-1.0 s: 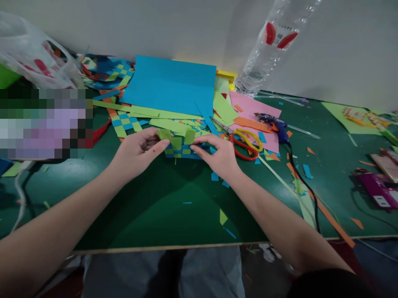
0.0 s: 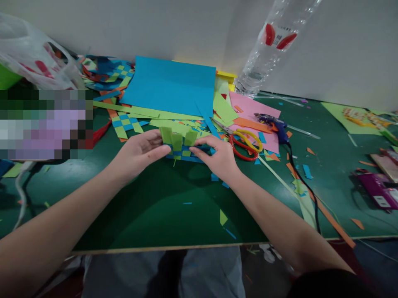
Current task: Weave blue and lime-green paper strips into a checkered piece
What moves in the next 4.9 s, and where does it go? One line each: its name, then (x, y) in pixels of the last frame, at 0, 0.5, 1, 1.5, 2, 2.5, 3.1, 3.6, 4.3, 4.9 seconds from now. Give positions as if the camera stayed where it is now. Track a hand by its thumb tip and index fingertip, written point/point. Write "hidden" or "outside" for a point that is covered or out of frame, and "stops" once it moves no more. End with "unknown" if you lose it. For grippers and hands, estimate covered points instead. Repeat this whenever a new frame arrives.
blue and lime-green woven paper piece: (180, 146) (178, 150) (174, 152) (172, 153) (171, 152) (171, 151) (167, 148) (167, 142) (167, 139) (169, 137)
left hand: (177, 152)/(179, 142) (173, 151)/(173, 149) (177, 157)/(174, 147) (175, 152)/(172, 149) (173, 149)/(168, 145) (173, 148)/(171, 145) (169, 142)/(165, 139) (169, 142)/(164, 128) (175, 152)/(167, 143) (177, 154)/(172, 141)
right hand: (189, 148)/(191, 148) (188, 150)/(188, 150) (185, 155)/(183, 157) (184, 157)/(183, 155) (185, 156)/(185, 155) (186, 155)/(185, 155) (183, 159)/(187, 148) (185, 152)/(196, 160) (187, 151)/(198, 161) (189, 149)/(201, 160)

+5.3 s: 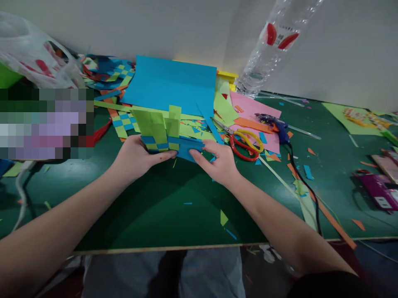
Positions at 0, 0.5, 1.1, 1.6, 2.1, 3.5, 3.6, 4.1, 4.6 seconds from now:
blue and lime-green woven paper piece: (169, 138) (168, 137) (167, 141) (167, 143) (166, 143) (165, 140) (165, 140) (168, 142) (167, 149)
left hand: (176, 154)/(173, 143) (176, 153)/(171, 144) (175, 150)/(169, 138) (175, 149)/(171, 138) (174, 148)/(169, 136) (173, 147)/(168, 134) (175, 149)/(169, 134) (177, 153)/(172, 140) (172, 146)/(166, 143)
right hand: (190, 151)/(199, 161) (188, 151)/(195, 161) (187, 156)/(194, 164) (188, 152)/(195, 161) (188, 154)/(185, 153) (185, 153)/(194, 164) (186, 152)/(195, 164) (184, 155)/(191, 158) (186, 156)/(188, 155)

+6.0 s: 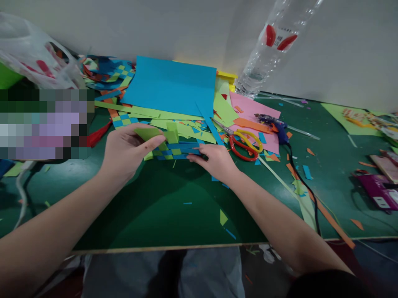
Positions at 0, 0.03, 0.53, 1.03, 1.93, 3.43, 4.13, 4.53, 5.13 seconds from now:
left hand: (165, 138)/(159, 131) (167, 140)/(160, 128) (172, 151)/(168, 134) unknown
right hand: (186, 157)/(195, 161) (185, 157)/(195, 161) (184, 160)/(192, 161) (183, 160)/(189, 159) (186, 154)/(188, 158) (187, 155)/(183, 151) (191, 153)/(184, 152) (198, 147)/(197, 151) (190, 150)/(182, 147)

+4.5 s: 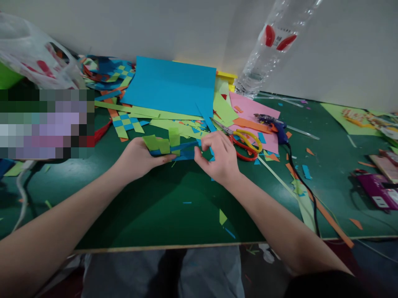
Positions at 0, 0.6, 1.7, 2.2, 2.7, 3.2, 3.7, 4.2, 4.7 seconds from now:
blue and lime-green woven paper piece: (170, 147) (172, 149) (173, 150) (174, 147) (175, 147) (181, 140) (181, 140) (180, 140) (176, 147)
left hand: (175, 156)/(172, 152) (176, 156)/(170, 150) (173, 148)/(172, 148) (163, 137)/(169, 137) (160, 144)/(168, 134) (164, 140)/(166, 136) (165, 138)/(162, 139) (165, 138)/(163, 138) (178, 157)/(174, 146)
right hand: (197, 147)/(197, 151) (189, 150)/(182, 147) (192, 149)/(184, 150) (194, 147)/(187, 148) (195, 147)/(189, 150) (201, 142)/(194, 143) (200, 142)/(193, 143) (195, 144)/(191, 143) (190, 150)/(185, 149)

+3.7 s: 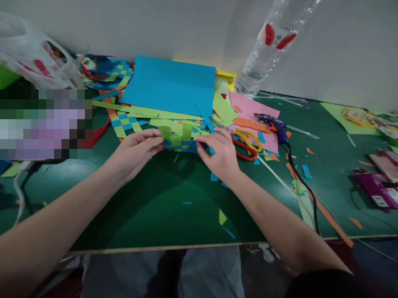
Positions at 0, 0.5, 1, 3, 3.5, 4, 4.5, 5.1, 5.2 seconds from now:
blue and lime-green woven paper piece: (180, 140) (179, 140) (175, 147) (172, 147) (176, 139) (176, 140) (176, 140) (171, 147) (171, 148)
left hand: (164, 138)/(160, 139) (164, 137)/(162, 138) (178, 157)/(173, 146) (165, 139)/(165, 139) (159, 134)/(161, 136) (158, 136)/(159, 135) (158, 139)/(163, 137) (176, 151)/(171, 143) (175, 151)/(171, 145)
right hand: (199, 142)/(193, 143) (195, 144)/(190, 142) (189, 149)/(184, 148) (194, 145)/(185, 145) (199, 138)/(193, 139) (198, 141)/(193, 142) (197, 144)/(193, 145) (194, 148)/(187, 150) (193, 149)/(186, 152)

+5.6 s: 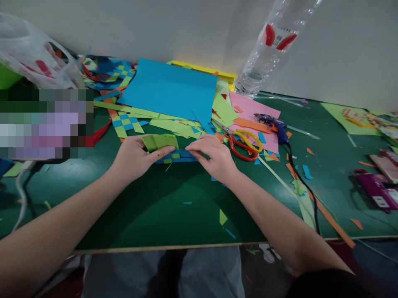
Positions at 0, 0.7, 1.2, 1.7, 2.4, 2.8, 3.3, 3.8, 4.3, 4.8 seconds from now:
blue and lime-green woven paper piece: (170, 150) (168, 152) (168, 156) (169, 156) (174, 144) (177, 140) stops
right hand: (191, 150)/(183, 153) (185, 157)/(174, 153) (185, 158)/(173, 153) (187, 157)/(174, 154) (193, 147)/(189, 143) (197, 143)/(192, 142) stops

